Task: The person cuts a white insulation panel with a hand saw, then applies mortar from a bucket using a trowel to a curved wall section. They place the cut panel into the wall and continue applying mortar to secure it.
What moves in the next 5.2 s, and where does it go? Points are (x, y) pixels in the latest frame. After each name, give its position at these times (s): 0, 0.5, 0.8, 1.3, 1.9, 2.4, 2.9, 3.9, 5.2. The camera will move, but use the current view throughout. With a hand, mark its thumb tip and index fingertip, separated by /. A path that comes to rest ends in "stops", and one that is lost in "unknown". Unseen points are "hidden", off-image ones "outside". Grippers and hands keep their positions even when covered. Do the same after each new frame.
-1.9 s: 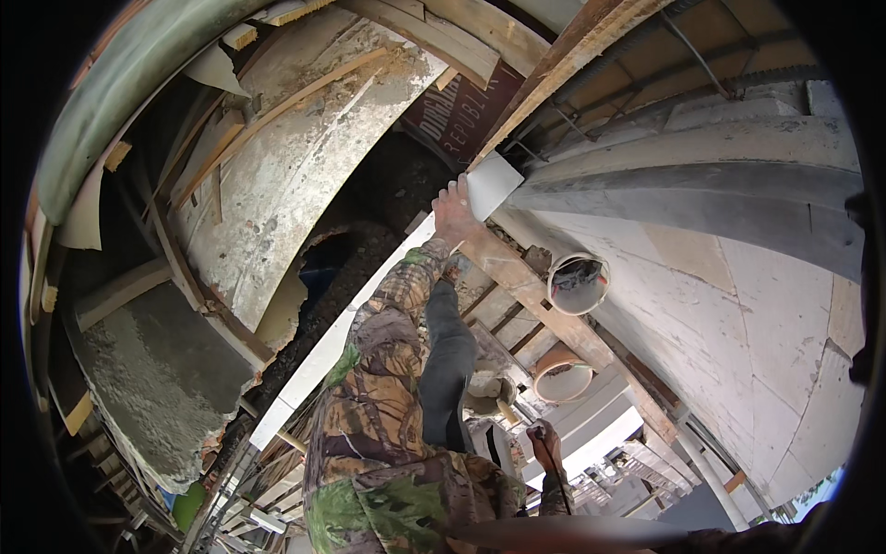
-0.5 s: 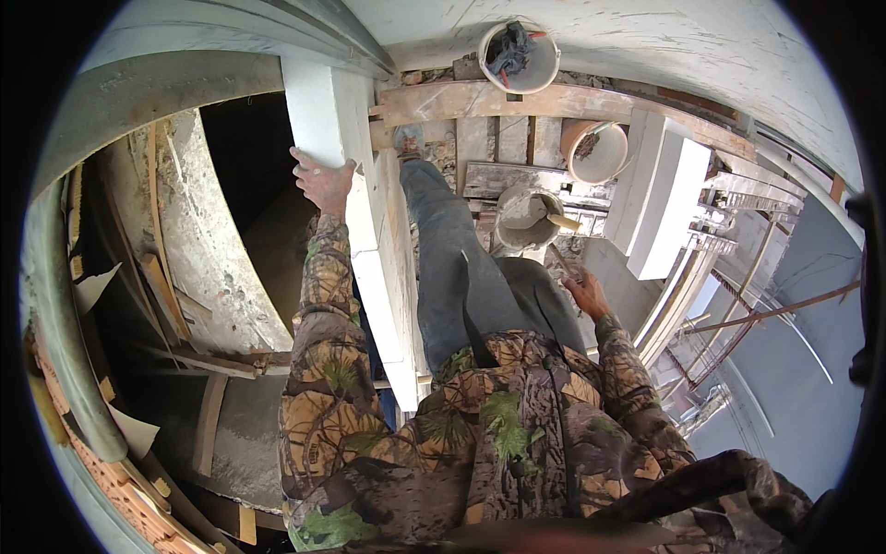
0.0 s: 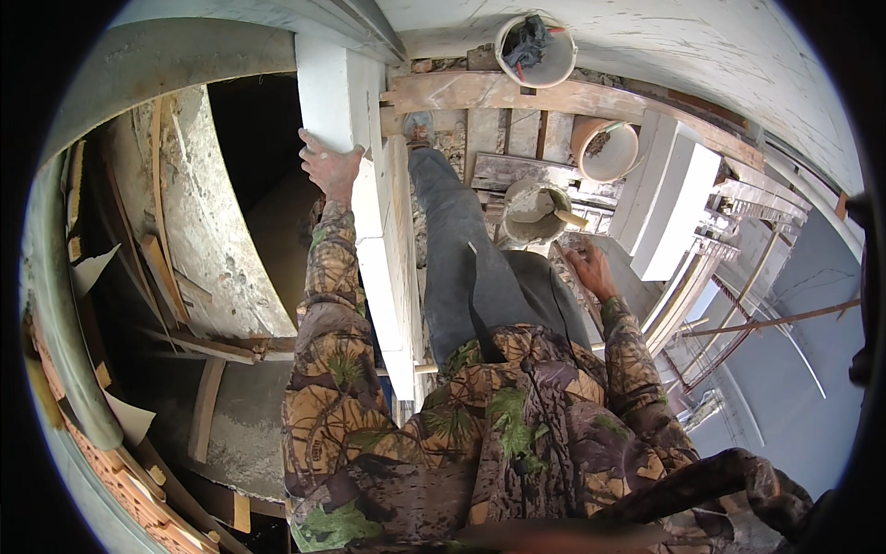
mortar bucket: (534, 212) (534, 212) (534, 212) (534, 212) (534, 212) (534, 212) (534, 212) (535, 208) (448, 302)
wooden-handled trowel: (558, 212) (558, 212) (558, 212) (558, 212) (558, 212) (558, 212) (558, 212) (548, 206) (382, 263)
short cut white block: (338, 97) (338, 91) (337, 90) (333, 74) (336, 88) (336, 93) (341, 106) stops
left hand: (358, 150)/(298, 132) (345, 133)/(303, 131) (352, 134)/(308, 128) (358, 142)/(314, 129) (356, 134)/(310, 129) (345, 136)/(300, 129) (432, 309)/(414, 299) (528, 224)/(520, 221) (458, 306)/(456, 306)
right hand: (567, 252)/(574, 240) (566, 257)/(577, 244) (535, 222)/(545, 206) (298, 136)/(321, 128) (343, 83)/(369, 89) (555, 207)/(562, 216) (601, 267)/(603, 272) (563, 219)/(568, 212) (411, 245)/(397, 235)

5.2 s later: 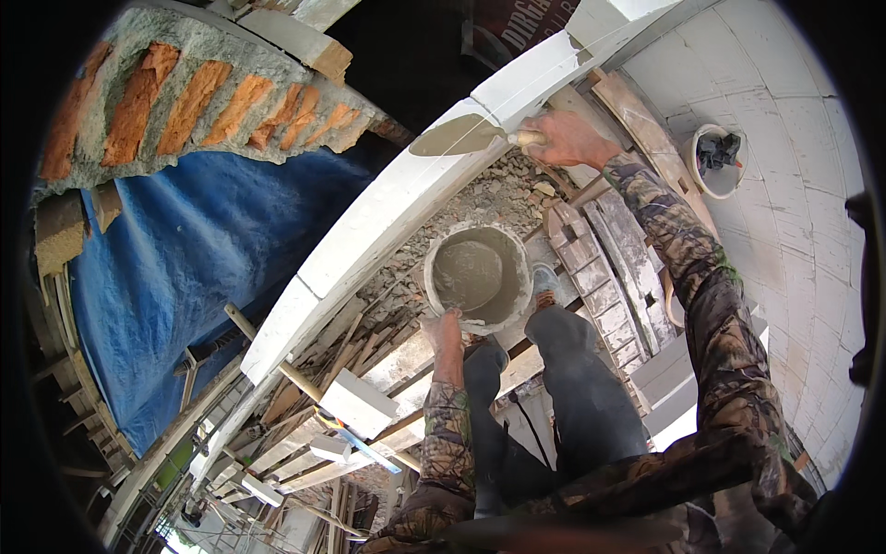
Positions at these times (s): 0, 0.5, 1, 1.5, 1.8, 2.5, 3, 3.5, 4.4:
mortar bucket: (476, 277) (473, 258) (480, 247) (484, 249) (482, 246) (473, 248) (473, 243) (479, 244) (484, 235)
wooden-handled trowel: (478, 136) (484, 124) (499, 244) (497, 243) (498, 241) (464, 131) (446, 137) (500, 211) (485, 94)
left hand: (456, 308)/(451, 307) (462, 290)/(455, 284) (466, 270)/(464, 270) (467, 269)/(464, 264) (463, 267)/(461, 264) (461, 264)/(461, 260) (460, 260)/(459, 253) (463, 260)/(462, 255) (467, 258)/(465, 253)
right hand: (535, 153)/(528, 131) (547, 147)/(535, 125) (532, 245)/(539, 234) (524, 251)/(526, 238) (537, 244)/(537, 235) (493, 160)/(502, 149) (473, 162)/(484, 153) (534, 227)/(530, 214) (539, 120)/(536, 106)

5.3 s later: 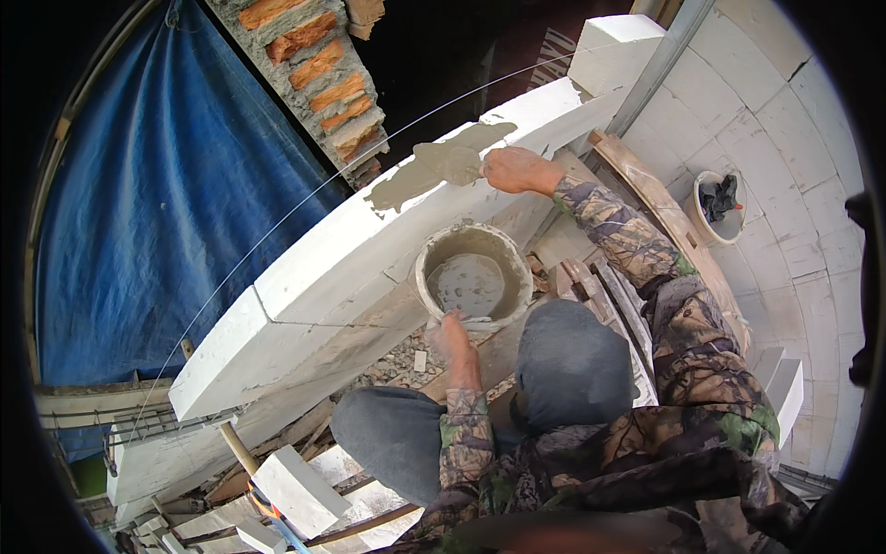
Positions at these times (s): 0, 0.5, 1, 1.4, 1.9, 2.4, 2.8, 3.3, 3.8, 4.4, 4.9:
mortar bucket: (473, 277) (481, 280) (490, 274) (491, 269) (484, 280) (483, 279) (486, 277) (490, 274) (486, 280) (491, 277) (498, 272)
wooden-handled trowel: (457, 163) (510, 254) (518, 275) (520, 161) (539, 102) (553, 125) (512, 251) (518, 267) (578, 112) (536, 226) (514, 279)
left hand: (455, 313)/(454, 307) (460, 313)/(459, 308) (466, 310)/(466, 306) (471, 309)/(466, 303) (461, 317)/(458, 309) (462, 316)/(457, 313) (463, 313)/(462, 306) (467, 312)/(466, 308) (462, 318)/(459, 312) (472, 301)/(467, 308) (479, 301)/(474, 307)
right hand: (490, 173)/(502, 176) (552, 257)/(549, 244) (558, 271)/(564, 266) (574, 170)/(575, 169) (576, 126)/(578, 121) (578, 130)/(585, 141) (554, 259)/(552, 243) (561, 272)/(572, 275) (594, 126)/(598, 136) (586, 227)/(579, 216) (561, 276)/(554, 273)

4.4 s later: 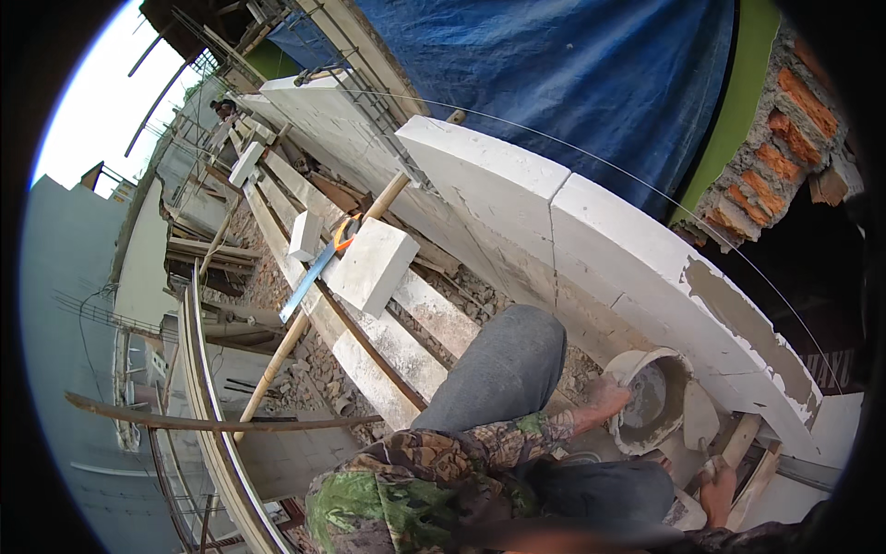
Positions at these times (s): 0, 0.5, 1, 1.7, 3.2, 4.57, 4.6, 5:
wooden-handled trowel: (700, 427) (650, 423) (792, 410) (788, 413) (646, 429) (733, 329) (727, 321) (686, 290)
left hand: (623, 391)/(614, 387) (627, 398)/(617, 393) (610, 390)/(614, 387) (603, 380)/(606, 377) (615, 393)/(618, 389) (607, 386)/(611, 384) stops
right hand: (706, 473)/(713, 463) (661, 465)/(661, 458) (776, 467)/(782, 462) (786, 435)/(775, 447) (643, 473)/(641, 479) (732, 358)/(727, 376) (725, 349)/(721, 366) (689, 315)/(689, 337)

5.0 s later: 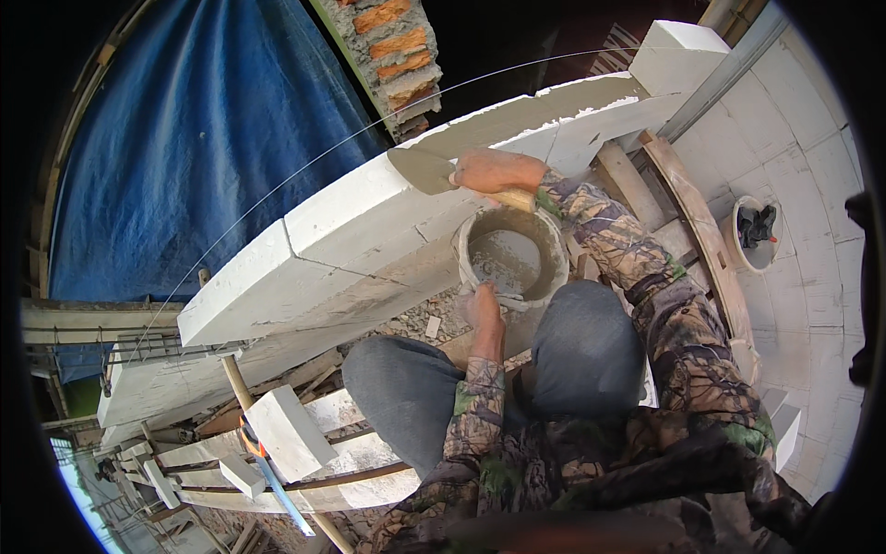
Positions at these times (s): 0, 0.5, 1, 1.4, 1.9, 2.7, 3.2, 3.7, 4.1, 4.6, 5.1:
mortar bucket: (512, 256) (517, 253) (535, 244) (550, 235) (533, 254) (552, 243) (554, 245) (545, 248) (538, 248) stops
wooden-handled trowel: (432, 172) (546, 222) (548, 261) (612, 188) (667, 88) (572, 238) (602, 216) (671, 84) (682, 67) (711, 51) (702, 21)
left hand: (487, 282)/(488, 279) (491, 281)/(491, 275) (507, 278)/(504, 274) (519, 269)/(513, 262) (505, 288)/(503, 280) (522, 271)/(524, 267) (522, 273)/(523, 269) (516, 278)/(516, 272) (510, 279)/(508, 275) stops
right hand: (456, 180)/(479, 188) (584, 238)/(583, 224) (583, 277)/(589, 269) (648, 219)/(649, 218) (682, 103)/(684, 117) (599, 261)/(601, 250) (639, 240)/(638, 238) (685, 100)/(685, 113) (701, 81)/(700, 93) (742, 88)/(742, 90) (729, 23)/(734, 19)

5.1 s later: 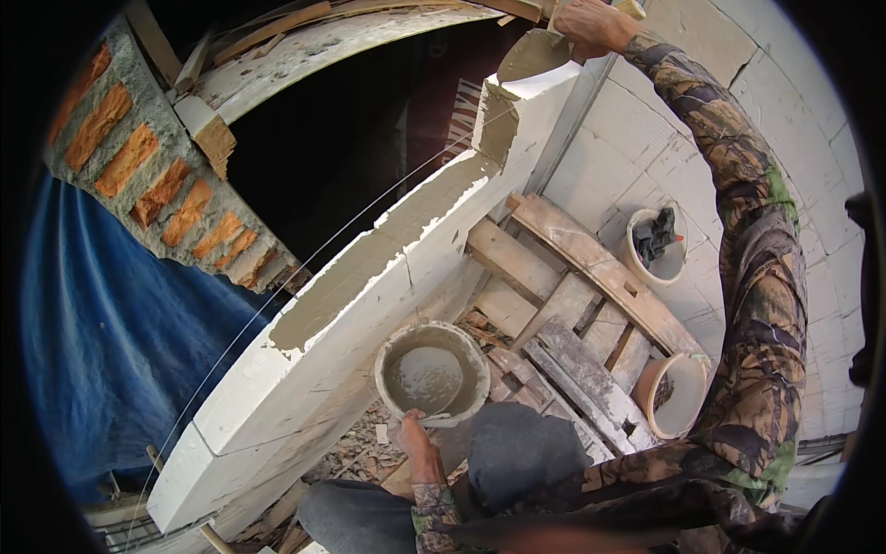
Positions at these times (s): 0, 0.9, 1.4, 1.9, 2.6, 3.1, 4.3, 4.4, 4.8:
mortar bucket: (431, 374) (431, 374) (438, 374) (431, 378) (433, 378) (435, 382) (420, 393) (416, 397) (407, 403)
wooden-handled trowel: (540, 53) (575, 88) (451, 379) (499, 189) (454, 354) (469, 344) (440, 383) (415, 349) (338, 269)
left hand: (416, 413)/(413, 411) (416, 413)/(414, 409) (421, 412)/(418, 407) (416, 418)/(411, 413) (416, 415)/(414, 411) (416, 418)/(414, 413) (405, 430)/(405, 426) (403, 432)/(402, 427) (399, 438)/(398, 434)
right hand: (572, 40)/(577, 32) (623, 105)/(618, 89) (488, 374)/(493, 373) (534, 233)/(535, 223) (511, 362)/(501, 346) (519, 345)/(519, 347) (486, 368)/(492, 368) (469, 342)/(473, 340) (396, 264)/(390, 253)

